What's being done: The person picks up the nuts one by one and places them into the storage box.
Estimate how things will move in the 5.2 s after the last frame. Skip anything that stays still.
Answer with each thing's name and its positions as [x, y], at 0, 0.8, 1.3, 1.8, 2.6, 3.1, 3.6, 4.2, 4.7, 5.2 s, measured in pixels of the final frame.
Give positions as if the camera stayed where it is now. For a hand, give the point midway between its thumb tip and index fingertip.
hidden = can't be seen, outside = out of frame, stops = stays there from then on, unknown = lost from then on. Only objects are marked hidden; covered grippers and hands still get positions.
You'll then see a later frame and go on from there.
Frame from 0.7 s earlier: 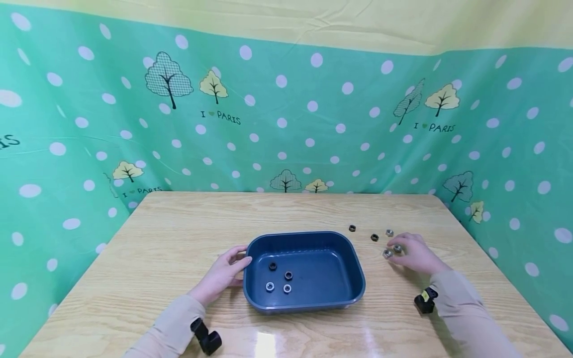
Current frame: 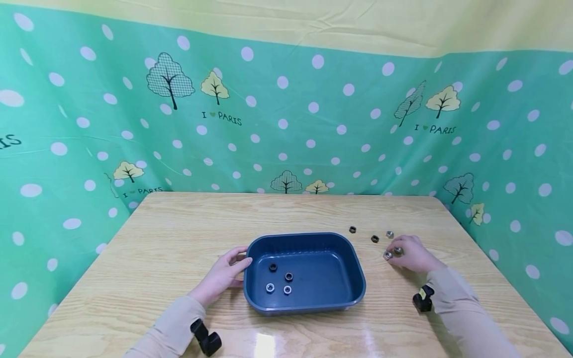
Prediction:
silver hex nut: [388, 256] [387, 254] [386, 248] [383, 239] [367, 223] [356, 221] [333, 220] [305, 229] [289, 244] [284, 259]
right hand: [386, 261] [386, 259] [385, 252] [383, 242] [366, 226] [354, 224] [332, 224] [304, 232] [285, 249] [282, 263]

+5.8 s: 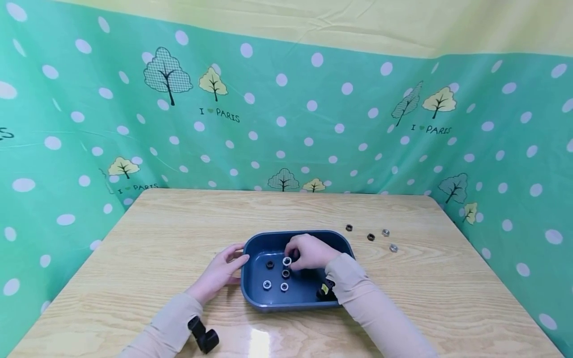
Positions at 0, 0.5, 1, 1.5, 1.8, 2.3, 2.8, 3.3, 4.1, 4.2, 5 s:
right hand: [284, 266] [286, 269] [287, 269] [287, 270] [287, 269] [285, 265] [289, 257] [302, 254] [330, 249] [333, 248] [360, 258]

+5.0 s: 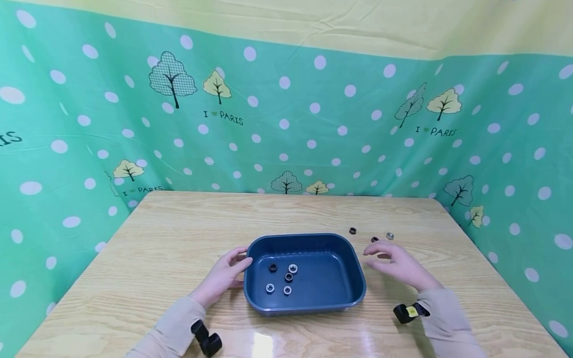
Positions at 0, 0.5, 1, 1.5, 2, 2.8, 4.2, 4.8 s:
right hand: [363, 260] [385, 260] [396, 256] stops

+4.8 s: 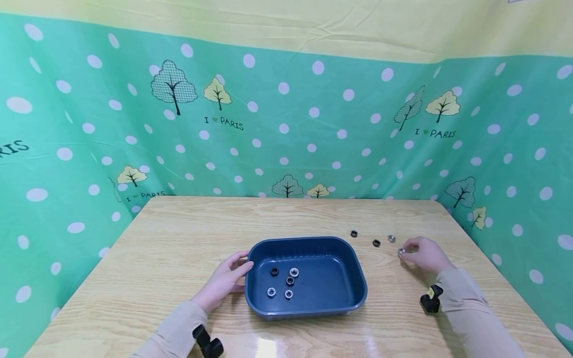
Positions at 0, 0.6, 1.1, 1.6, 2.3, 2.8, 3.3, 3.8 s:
silver hex nut: [402, 252] [400, 247] [396, 243] [388, 242] [376, 239] [364, 235] [351, 234] [327, 229]
right hand: [401, 257] [399, 253] [395, 249] [388, 247] [375, 243] [362, 240] [349, 238] [325, 233]

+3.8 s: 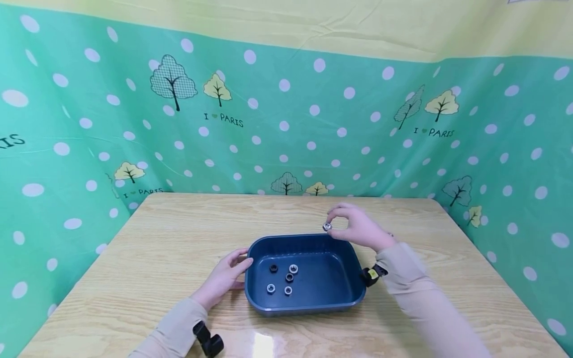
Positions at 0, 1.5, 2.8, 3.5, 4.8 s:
silver hex nut: [327, 227] [298, 259] [305, 268] stops
right hand: [325, 231] [295, 263] [305, 274] [305, 273] [313, 260]

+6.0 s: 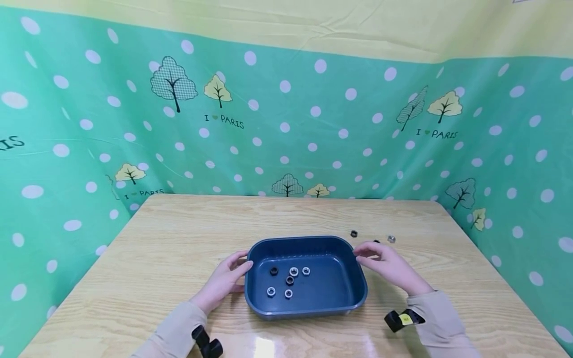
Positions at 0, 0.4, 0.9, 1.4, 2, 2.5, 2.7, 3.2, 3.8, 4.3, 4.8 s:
right hand: [353, 257] [360, 261] [371, 259] [377, 253] [378, 242] stops

